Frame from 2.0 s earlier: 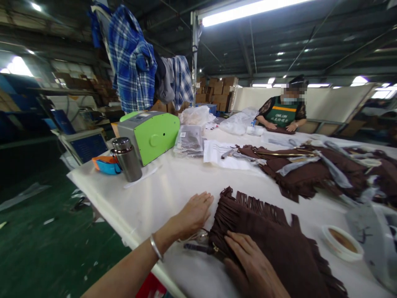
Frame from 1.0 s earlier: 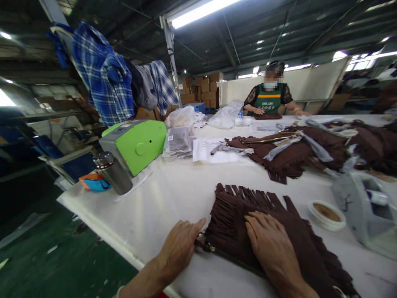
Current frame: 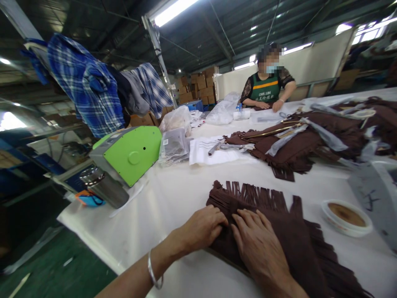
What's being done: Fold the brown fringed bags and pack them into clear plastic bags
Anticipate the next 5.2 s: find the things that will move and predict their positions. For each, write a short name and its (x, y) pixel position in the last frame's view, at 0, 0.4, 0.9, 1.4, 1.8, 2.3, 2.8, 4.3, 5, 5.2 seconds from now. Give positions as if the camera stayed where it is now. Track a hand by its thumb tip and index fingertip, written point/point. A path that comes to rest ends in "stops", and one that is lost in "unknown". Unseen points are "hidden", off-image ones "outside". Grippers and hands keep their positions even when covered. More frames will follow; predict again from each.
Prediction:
brown fringed bag: (273, 238) (275, 237) (276, 237) (275, 235) (276, 236) (267, 235) (264, 234) (253, 243) (258, 244) (257, 243)
left hand: (220, 227)/(228, 226) (206, 215)/(217, 213) (231, 229)/(238, 227) (228, 211)/(223, 192) (246, 221)/(233, 195) (278, 263)/(270, 222) (288, 265)/(293, 254) (250, 222)/(260, 219) (267, 250)/(279, 243) (268, 252)/(279, 245)
right hand: (237, 225)/(232, 216) (236, 225)/(232, 217) (244, 224)/(235, 222) (252, 225)/(238, 215) (259, 221)/(247, 210) (265, 213)/(258, 205) (317, 242)/(305, 234) (250, 267)/(240, 241) (320, 245)/(307, 239) (309, 229)/(298, 222)

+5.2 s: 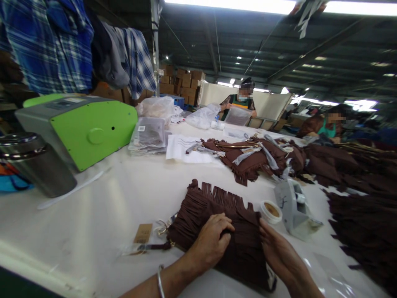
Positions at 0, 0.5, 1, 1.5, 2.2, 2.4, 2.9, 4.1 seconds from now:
brown fringed bag: (220, 232) (214, 228) (218, 233) (215, 229) (216, 229) (218, 229) (212, 217) (214, 219)
left hand: (227, 238)/(236, 232) (228, 236)/(235, 231) (227, 234)/(234, 229) (196, 205)/(205, 195) (225, 231)/(222, 206) (213, 238)/(209, 210) (229, 230)/(218, 203) (212, 213)/(217, 201)
right hand: (257, 219)/(250, 215) (233, 228)/(236, 213) (255, 224)/(253, 207) (234, 236)/(232, 219) (237, 238)/(230, 227) (232, 232)/(227, 219) (225, 213)/(223, 206) (268, 219)/(267, 209)

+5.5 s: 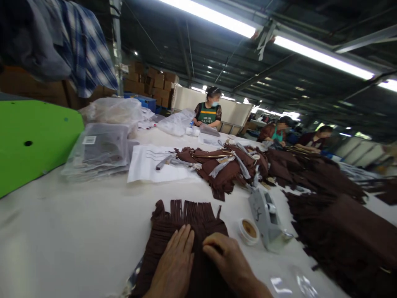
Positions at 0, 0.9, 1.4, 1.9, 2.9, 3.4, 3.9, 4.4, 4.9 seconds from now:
brown fringed bag: (189, 257) (189, 257) (202, 258) (194, 259) (195, 268) (196, 294) (183, 285) (191, 284) (197, 265)
left hand: (189, 251)/(196, 232) (191, 252)/(196, 234) (192, 253)/(196, 234) (161, 209)/(158, 215) (187, 209)/(195, 196) unknown
right hand: (208, 244)/(207, 248) (210, 243)/(206, 242) (212, 236)/(207, 230) (220, 212)/(221, 218) (206, 212)/(195, 198) unknown

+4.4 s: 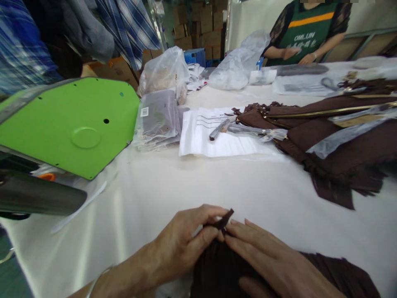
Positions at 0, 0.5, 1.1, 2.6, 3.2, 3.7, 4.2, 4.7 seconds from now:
brown fringed bag: (261, 277) (272, 271) (269, 276) outside outside outside outside outside
left hand: (217, 230)/(230, 216) (188, 281)/(205, 272) (190, 244)/(203, 248) outside outside/(197, 288) (208, 262)/(216, 254) outside outside

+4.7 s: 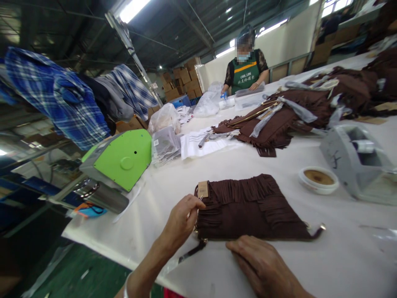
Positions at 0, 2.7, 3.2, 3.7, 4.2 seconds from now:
brown fringed bag: (248, 209) (232, 212) stops

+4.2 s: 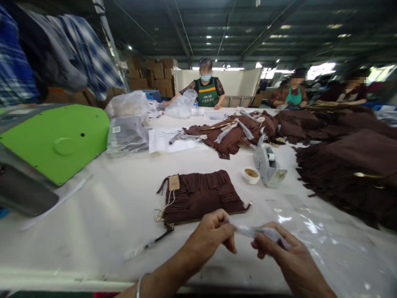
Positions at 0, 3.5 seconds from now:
left hand: (239, 226)/(234, 230) (180, 166)/(183, 165)
right hand: (256, 231)/(257, 241) (188, 145)/(188, 146)

